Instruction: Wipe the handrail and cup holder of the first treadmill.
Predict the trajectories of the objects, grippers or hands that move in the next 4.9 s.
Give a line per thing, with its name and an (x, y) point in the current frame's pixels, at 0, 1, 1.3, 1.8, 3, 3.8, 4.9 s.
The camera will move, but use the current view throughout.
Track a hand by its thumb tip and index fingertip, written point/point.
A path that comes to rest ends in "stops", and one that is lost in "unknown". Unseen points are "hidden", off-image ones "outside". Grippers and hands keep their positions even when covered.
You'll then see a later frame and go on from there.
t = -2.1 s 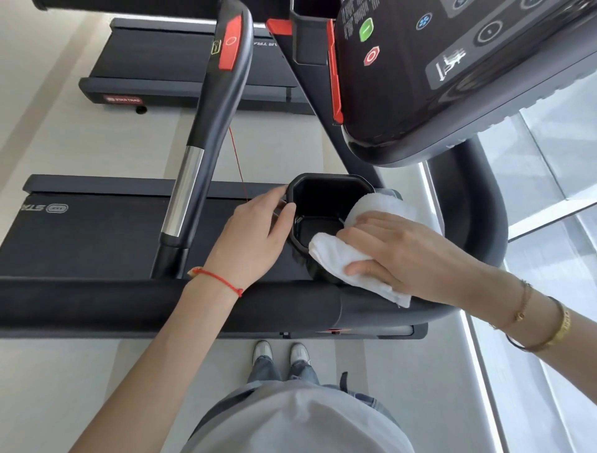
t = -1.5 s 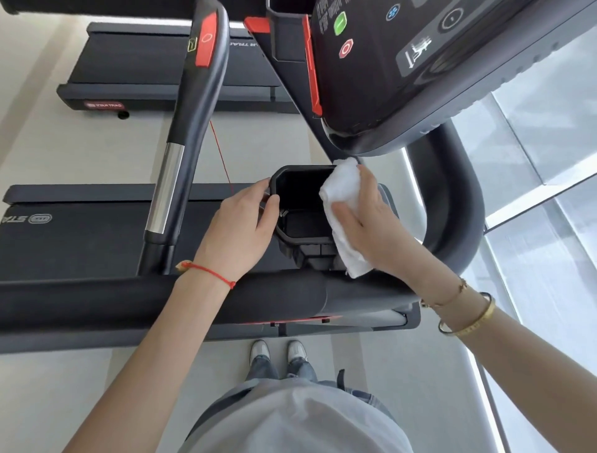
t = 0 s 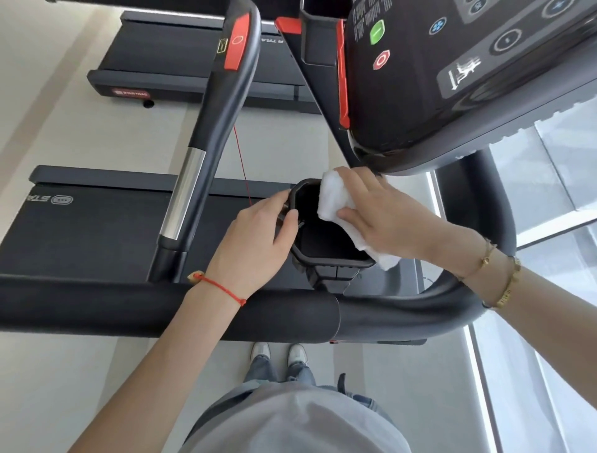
white cleaning cloth: (345, 211) (363, 215) (368, 226) (362, 229) (339, 257) (403, 242) (371, 228)
right hand: (340, 204)/(338, 166) (353, 207)/(362, 184) (373, 243)/(361, 198) (348, 226)/(358, 225) (306, 264)/(334, 259) (396, 229)/(407, 227) (358, 199)/(373, 195)

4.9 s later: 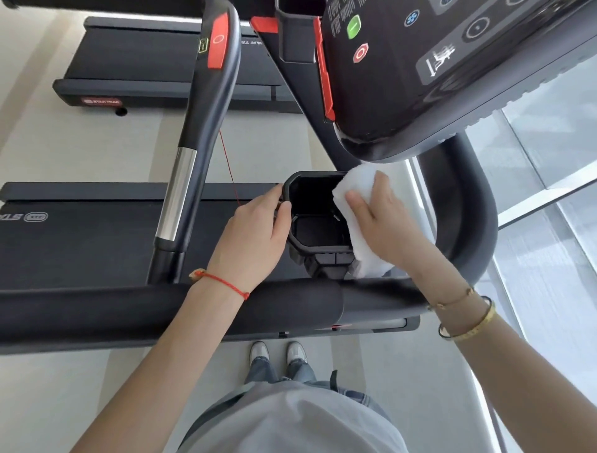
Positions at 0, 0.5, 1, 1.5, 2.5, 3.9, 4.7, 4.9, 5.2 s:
white cleaning cloth: (364, 217) (343, 204) (321, 196) (311, 200) (330, 197) (362, 222) (339, 236) (345, 237) (355, 235)
left hand: (286, 200)/(293, 193) (287, 200)/(289, 180) (286, 204)/(288, 183) (286, 205)/(291, 186) (288, 202)/(294, 186) (288, 201)/(297, 190) (283, 201)/(295, 185) (283, 202)/(293, 183) (283, 203)/(287, 181)
right hand: (349, 189)/(363, 185) (334, 213)/(329, 165) (313, 189)/(302, 160) (301, 190)/(290, 169) (320, 188)/(311, 164) (346, 200)/(358, 194) (301, 249)/(326, 251) (322, 261)/(341, 250) (334, 261)/(351, 251)

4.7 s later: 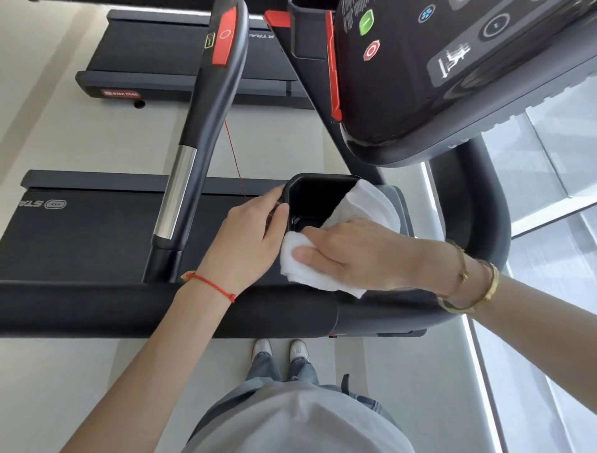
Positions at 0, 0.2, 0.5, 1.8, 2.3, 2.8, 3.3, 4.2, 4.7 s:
white cleaning cloth: (338, 241) (344, 243) (355, 241) (378, 243) (365, 213) (351, 209) (296, 186) (345, 199) (366, 216)
left hand: (282, 203)/(296, 187) (283, 204)/(294, 184) (282, 204)/(288, 182) (298, 212)/(295, 182) (297, 211)/(295, 180) (295, 212)/(296, 196) (294, 216)/(292, 206) (296, 214)/(297, 193) (295, 213)/(300, 198)
right hand: (298, 253)/(324, 256) (318, 267)/(340, 255) (330, 267)/(350, 257) (356, 267)/(360, 230) (353, 207)/(373, 199) (345, 209)/(360, 164) (298, 193)/(299, 162) (340, 200)/(351, 174) (348, 189)/(359, 184)

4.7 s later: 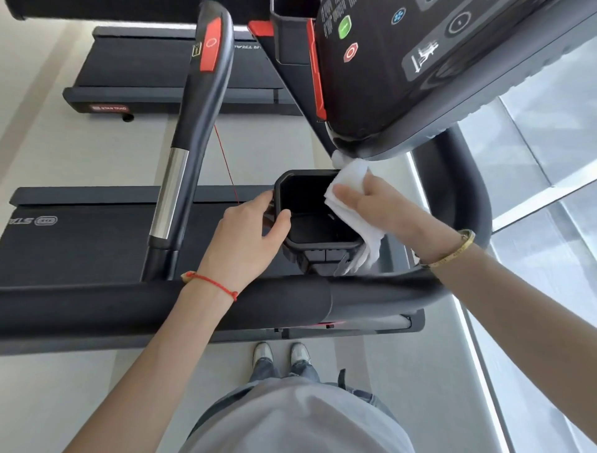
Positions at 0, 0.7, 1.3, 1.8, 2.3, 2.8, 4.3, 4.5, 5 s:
white cleaning cloth: (354, 209) (369, 221) (326, 239) (344, 231) (340, 232) (344, 215) (318, 188) (296, 187) (341, 205)
left hand: (286, 208)/(289, 194) (285, 205)/(289, 195) (272, 197)/(276, 214) (272, 198)/(286, 199) (270, 200)/(279, 209) (275, 198)/(284, 196) stops
right hand: (335, 183)/(346, 179) (352, 224)/(363, 212) (278, 235)/(318, 254) (329, 265)/(327, 243) (310, 258)/(329, 244) (334, 212)/(361, 185) (311, 204)/(319, 161) (286, 191)/(297, 163) (335, 206)/(345, 161)

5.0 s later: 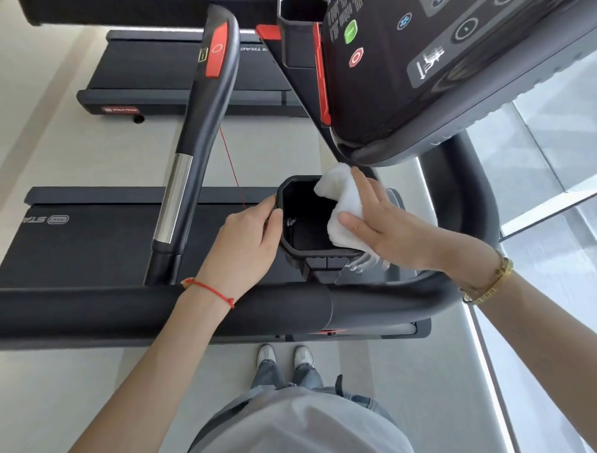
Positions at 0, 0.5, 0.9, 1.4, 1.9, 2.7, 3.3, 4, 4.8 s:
white cleaning cloth: (345, 211) (307, 191) (349, 217) (316, 239) (336, 244) (322, 276) (261, 285) (38, 304) outside
left hand: (278, 205)/(287, 200) (278, 206)/(288, 206) (278, 204)/(286, 205) (276, 206)/(282, 216) (274, 205)/(286, 207) (231, 263)/(241, 237) (101, 282)/(119, 264) outside outside
right hand: (339, 213)/(350, 167) (301, 197)/(306, 168) (343, 220)/(361, 180) (290, 244)/(312, 250) (329, 279)/(330, 244) (310, 303)/(279, 278) (204, 312)/(225, 272) outside/(2, 278) outside

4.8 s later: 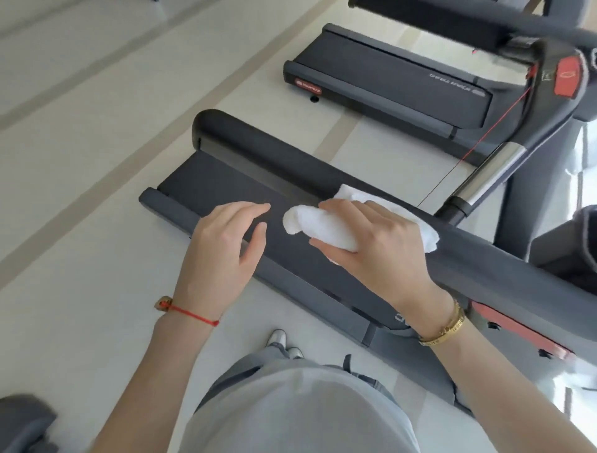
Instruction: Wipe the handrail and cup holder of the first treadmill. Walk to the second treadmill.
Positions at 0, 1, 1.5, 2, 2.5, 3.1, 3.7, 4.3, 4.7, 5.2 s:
white cleaning cloth: (350, 222) (102, 208) (24, 145) outside outside outside outside outside outside outside
left hand: (258, 227)/(264, 210) outside outside outside outside outside outside outside outside outside
right hand: (318, 228)/(328, 210) (83, 220)/(92, 204) (6, 151)/(20, 140) outside outside outside outside outside outside outside

